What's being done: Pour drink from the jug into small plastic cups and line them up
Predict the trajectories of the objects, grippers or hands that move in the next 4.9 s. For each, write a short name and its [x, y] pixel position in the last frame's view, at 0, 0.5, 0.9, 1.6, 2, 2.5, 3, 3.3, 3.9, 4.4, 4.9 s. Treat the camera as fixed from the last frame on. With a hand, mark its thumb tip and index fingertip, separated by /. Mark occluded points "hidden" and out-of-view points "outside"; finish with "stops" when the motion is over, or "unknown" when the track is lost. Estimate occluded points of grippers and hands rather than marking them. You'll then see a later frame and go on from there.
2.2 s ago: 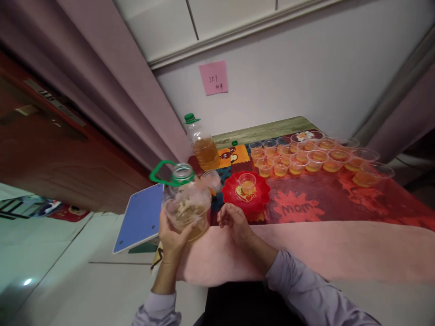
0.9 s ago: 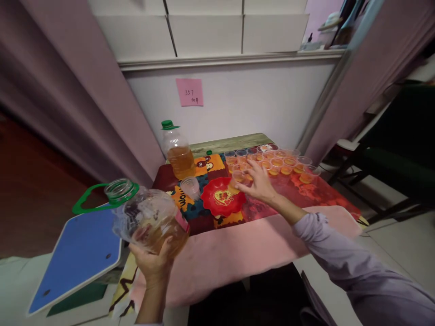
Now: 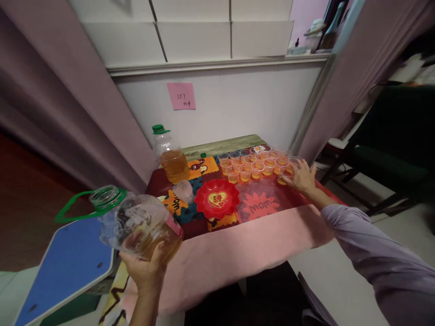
open plastic jug with green handle: [141, 226] [144, 226] [147, 226] [148, 229] [147, 226] [146, 228] [176, 225] [180, 234] [175, 227] [174, 223] [174, 223]
small clear plastic cup: [183, 191] [183, 191] [182, 195] [176, 187] [214, 191] [219, 196] stops
right hand: [281, 174]/[289, 166] [205, 189]/[203, 188] [187, 195]/[186, 199] [179, 187]/[180, 186] [218, 192]/[218, 193] [227, 202]/[226, 191] [199, 234]/[200, 215] [202, 225]/[198, 221] [202, 212]/[195, 222] [201, 209]/[194, 221] [200, 208]/[193, 222]

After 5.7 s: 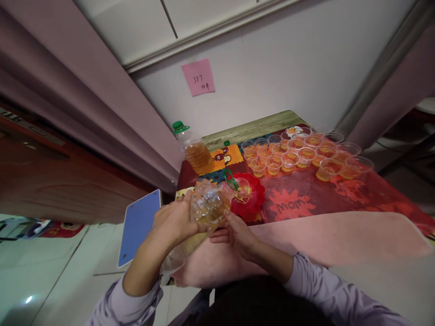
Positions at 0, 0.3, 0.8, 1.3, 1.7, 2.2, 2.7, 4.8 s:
small clear plastic cup: [243, 189] [243, 189] [243, 189] [243, 189] [243, 189] [243, 189] [243, 189] [256, 185]
right hand: [224, 209]/[216, 216] [223, 208]/[215, 217] [222, 208]/[214, 216] [222, 208]/[214, 216] [223, 208]/[216, 217] [222, 208]/[216, 217] [222, 208]/[216, 218] [250, 190]/[257, 179]

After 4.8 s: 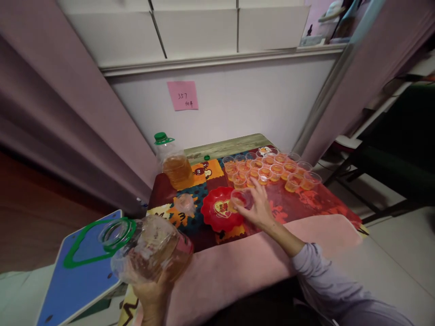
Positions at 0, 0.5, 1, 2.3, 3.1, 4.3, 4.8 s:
open plastic jug with green handle: hidden hidden [159, 250] [158, 253] [159, 245] [180, 249] [183, 244]
small clear plastic cup: [240, 199] [280, 185] stops
small clear plastic cup: [185, 206] [185, 206] [185, 206] [183, 194] [223, 208] [227, 206] [227, 206]
right hand: [235, 205]/[241, 194] [276, 185]/[283, 178] [231, 199]/[228, 189] [187, 200]/[189, 201] [228, 209]/[226, 204] [196, 256]/[188, 257] [198, 251]/[189, 251]

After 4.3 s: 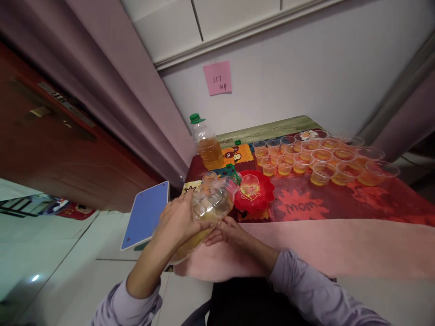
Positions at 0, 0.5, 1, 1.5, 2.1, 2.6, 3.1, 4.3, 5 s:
open plastic jug with green handle: [203, 212] [205, 209] [207, 207] [207, 207] [208, 207] [208, 206] [208, 206] [183, 205] [185, 203]
left hand: [210, 220]/[198, 198] [213, 215]/[202, 192] [214, 214]/[204, 189] [213, 214]/[203, 189] [213, 214]/[203, 188] [212, 215]/[202, 190] [213, 215]/[203, 189] [196, 215]/[173, 207] [198, 217]/[181, 209]
right hand: [214, 221]/[209, 222] [217, 217]/[211, 217] [217, 216]/[212, 218] [217, 216]/[210, 218] [218, 216]/[210, 218] [218, 217]/[210, 218] [218, 217]/[209, 218] [217, 218]/[220, 225] [246, 187]/[255, 173]

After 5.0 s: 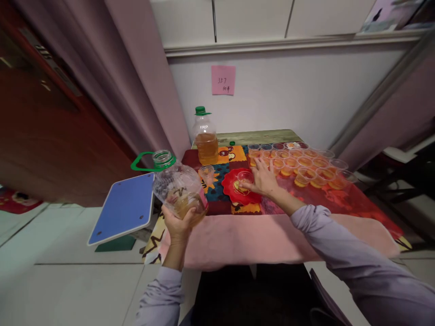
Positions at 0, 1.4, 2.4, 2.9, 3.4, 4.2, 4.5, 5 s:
open plastic jug with green handle: [180, 192] [180, 191] [182, 193] [181, 190] [179, 191] [181, 190] [199, 188] [198, 196]
small clear plastic cup: [243, 181] [288, 176] stops
small clear plastic cup: [207, 176] [207, 176] [209, 175] [230, 162] [243, 182] stops
left hand: [194, 206]/[174, 198] [194, 206]/[174, 198] [195, 209]/[175, 198] [195, 208]/[175, 201] [194, 207]/[174, 199] [195, 205]/[173, 195] [201, 210]/[176, 188] [197, 218]/[181, 188]
right hand: [240, 183]/[249, 171] [275, 171]/[281, 162] [210, 178]/[209, 177] [233, 164]/[232, 166] [247, 185]/[244, 177] [245, 183]/[257, 164] [216, 206]/[213, 188] [220, 202]/[217, 190]

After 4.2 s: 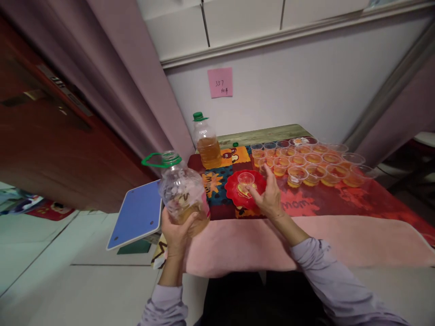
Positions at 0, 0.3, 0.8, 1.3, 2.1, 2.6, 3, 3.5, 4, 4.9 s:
open plastic jug with green handle: [184, 197] [199, 194] [199, 201] [203, 196] stops
left hand: [198, 210]/[177, 201] [203, 215]/[178, 195] [200, 224]/[182, 195] [196, 211]/[187, 187] [200, 206]/[189, 184] [202, 206]/[189, 183] [200, 206]/[191, 181] [201, 207]/[189, 182] [201, 207]/[189, 184] [200, 209]/[189, 187]
right hand: [246, 186]/[259, 165] [216, 212]/[215, 192] [221, 207]/[220, 194] [227, 196]/[222, 193] [229, 194]/[222, 195] stops

